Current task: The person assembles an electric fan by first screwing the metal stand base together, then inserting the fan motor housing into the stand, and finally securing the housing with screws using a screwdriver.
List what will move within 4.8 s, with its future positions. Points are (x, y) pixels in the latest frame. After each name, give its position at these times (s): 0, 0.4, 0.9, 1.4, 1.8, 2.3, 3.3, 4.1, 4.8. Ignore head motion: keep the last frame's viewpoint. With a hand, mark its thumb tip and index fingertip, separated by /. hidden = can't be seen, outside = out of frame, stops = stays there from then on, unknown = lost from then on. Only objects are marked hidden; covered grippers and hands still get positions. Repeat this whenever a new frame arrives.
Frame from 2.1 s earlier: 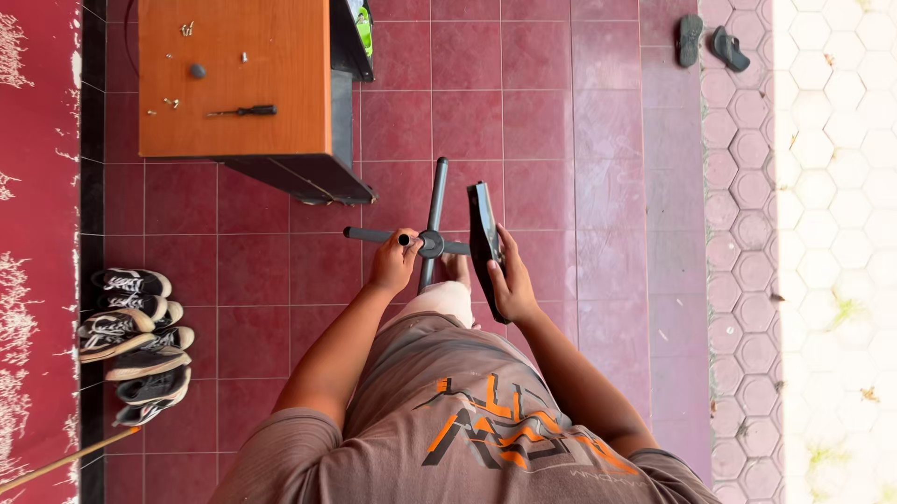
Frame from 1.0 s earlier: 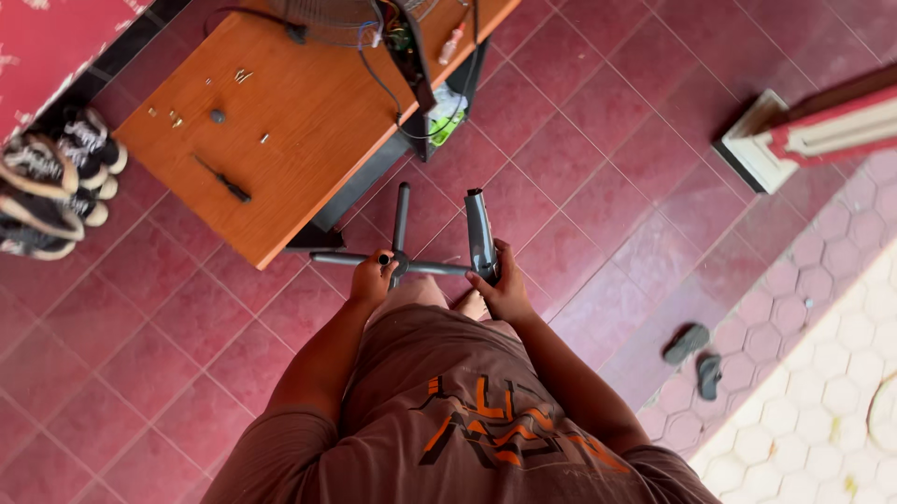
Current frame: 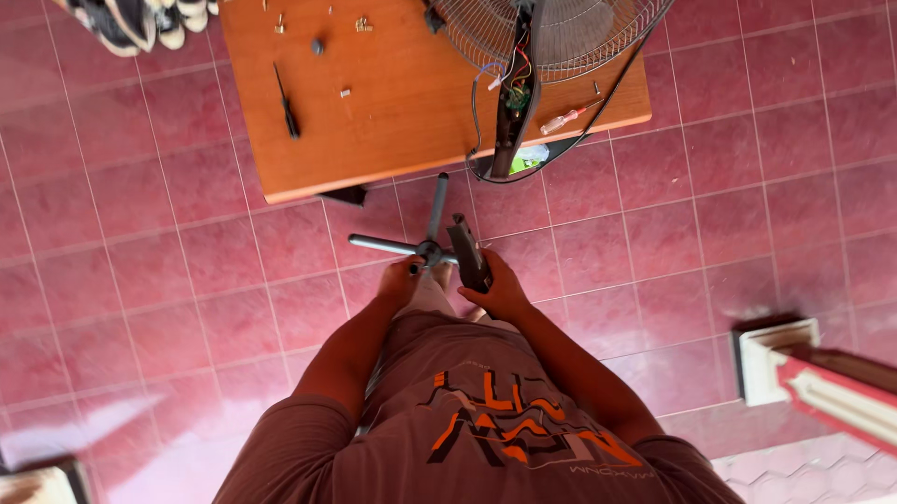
cross-shaped metal fan stand base: (429, 252) (412, 277) (393, 276) (356, 220) stops
dark gray plastic fan neck cover: (469, 255) (478, 284) (450, 276) (485, 248) (559, 138) (510, 42) (586, 78) (540, 44) (584, 22)
left hand: (424, 268)/(424, 257) (411, 277)/(405, 269) (394, 288)/(390, 276) (424, 216)/(421, 198) (497, 110)/(497, 92) (432, 88)/(417, 74) (476, 113)/(480, 98) (519, 112)/(498, 50) (463, 115)/(456, 90)
right hand: (461, 293)/(479, 248) (472, 320)/(484, 281) (442, 313)/(457, 269) (455, 281)/(470, 225) (527, 188)/(535, 127) (495, 63)/(500, 20) (597, 62)/(593, 64) (564, 24)/(547, 16) (583, 15)/outside

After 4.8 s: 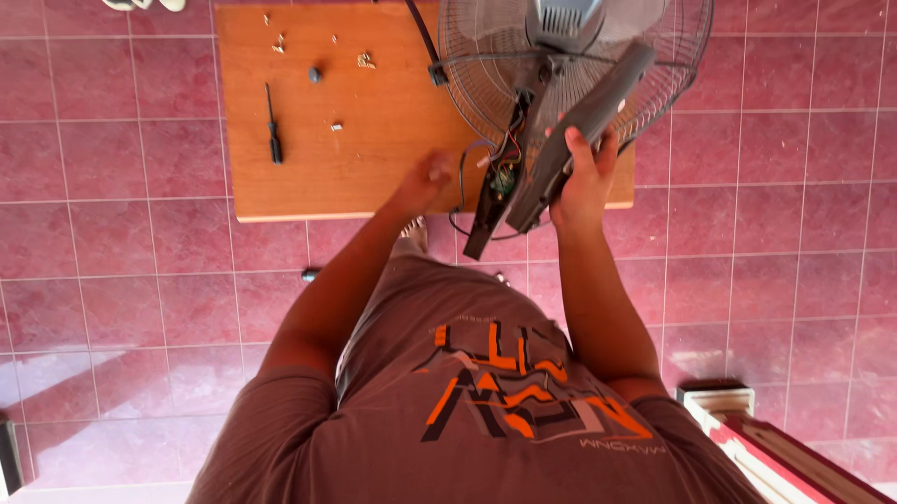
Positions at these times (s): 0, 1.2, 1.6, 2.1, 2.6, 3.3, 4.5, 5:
dark gray plastic fan neck cover: (577, 137) (563, 161) (475, 137) (467, 140) (469, 137) (436, 151) (434, 150) (454, 163)
left hand: (451, 174)/(449, 149) (432, 221)/(438, 203) (444, 207)/(443, 198) (443, 199)/(443, 194) (446, 199)/(446, 194) (444, 210)/(440, 187) (456, 207)/(437, 169) (461, 226)/(444, 174)
right hand: (576, 134)/(592, 113) (563, 160)/(563, 143) (465, 157)/(490, 109) (450, 152)/(483, 105) (450, 148)/(488, 105) (526, 129)/(524, 102) (517, 136)/(498, 112) (515, 154)/(511, 147)

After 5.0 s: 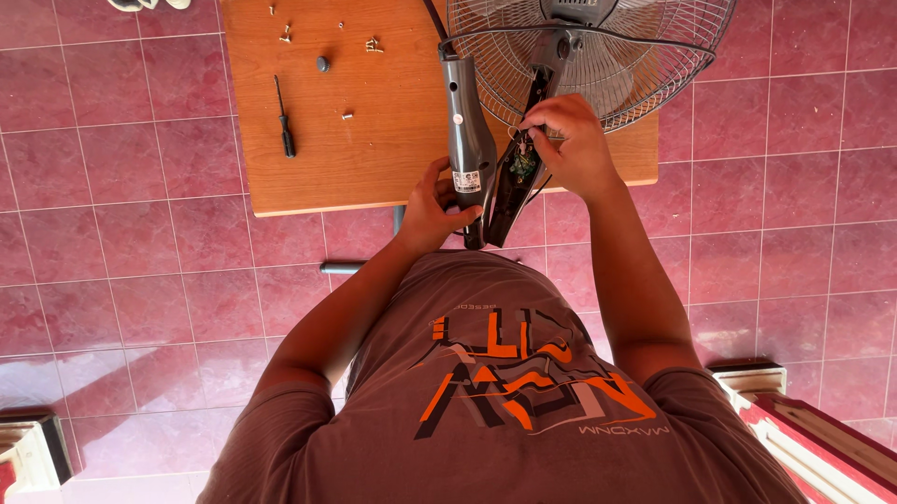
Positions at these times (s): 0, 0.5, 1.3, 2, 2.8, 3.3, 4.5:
dark gray plastic fan neck cover: (468, 147) (490, 159) (480, 157) (496, 158) (510, 158) (520, 153) (518, 144)
left hand: (478, 211)/(457, 159) (479, 214)/(487, 170) (452, 199)/(479, 187) (490, 201)/(494, 185) (505, 198)/(505, 157) (519, 195)/(509, 155) (521, 184)/(503, 153)
right hand: (532, 133)/(527, 126) (532, 132)/(531, 120) (522, 137)/(520, 113) (532, 135)/(541, 131) (548, 134)/(554, 101) stops

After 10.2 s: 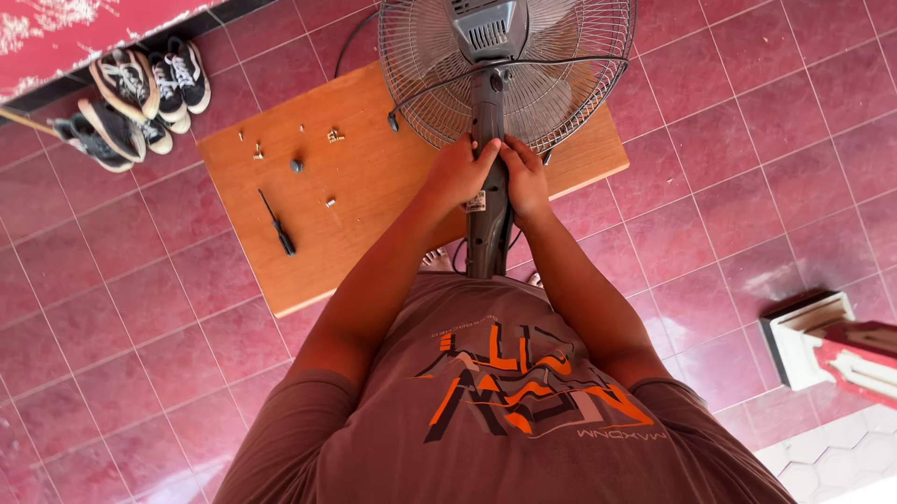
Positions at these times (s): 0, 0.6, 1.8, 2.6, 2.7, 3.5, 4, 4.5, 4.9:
dark gray plastic fan neck cover: (488, 185) (491, 186) (475, 189) (474, 183) (476, 183) (482, 181) (488, 181) (501, 181) (507, 181)
left hand: (499, 143)/(479, 150) (502, 124)/(479, 132) (489, 124)/(468, 135) (488, 209)/(462, 175) (492, 206)/(463, 174) (491, 188)/(466, 173) (495, 172)/(475, 177) (507, 178)/(488, 175) (518, 188)/(503, 174)
right hand: (505, 148)/(498, 138) (509, 146)/(496, 137) (494, 147)/(485, 140) (492, 151)/(483, 140) (498, 149)/(485, 139) (507, 165)/(485, 160) (497, 218)/(510, 172) (490, 232)/(523, 172) (495, 236)/(533, 178)

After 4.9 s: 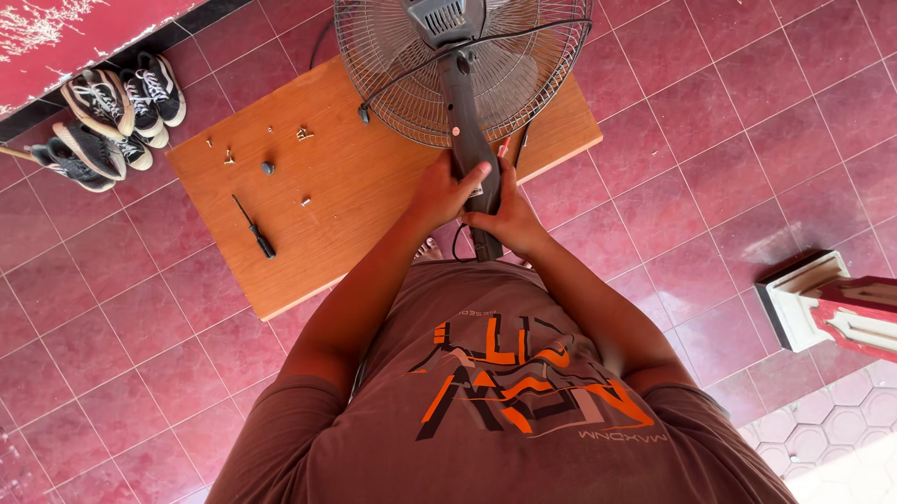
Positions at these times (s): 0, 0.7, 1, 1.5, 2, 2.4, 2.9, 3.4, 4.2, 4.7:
dark gray plastic fan neck cover: (474, 161) (477, 156) (477, 151) (484, 126) (481, 123) (479, 118) (480, 111) (491, 153) (484, 162) (481, 158)
electric fan head with wire cage and cord: (460, 45) (451, 30) (447, 24) (453, 31) (455, 30) (453, 29) (454, 28) (452, 28) (470, 40) (484, 23)
left hand: (485, 167)/(471, 154) (452, 96)/(483, 105) (432, 61)/(480, 80) (450, 68)/(490, 80) (448, 71)/(491, 83) (447, 70)/(491, 81) (448, 74)/(491, 83) (445, 71)/(487, 86) (496, 151)/(464, 134) (501, 161)/(459, 152)
right hand: (465, 218)/(500, 156) (473, 231)/(494, 161) (477, 226)/(504, 156) (479, 147)/(502, 129) (474, 146)/(497, 125) (477, 146)/(495, 120) (473, 125)/(491, 116) (494, 237)/(502, 168) (496, 132)/(475, 145) (483, 115)/(459, 133)

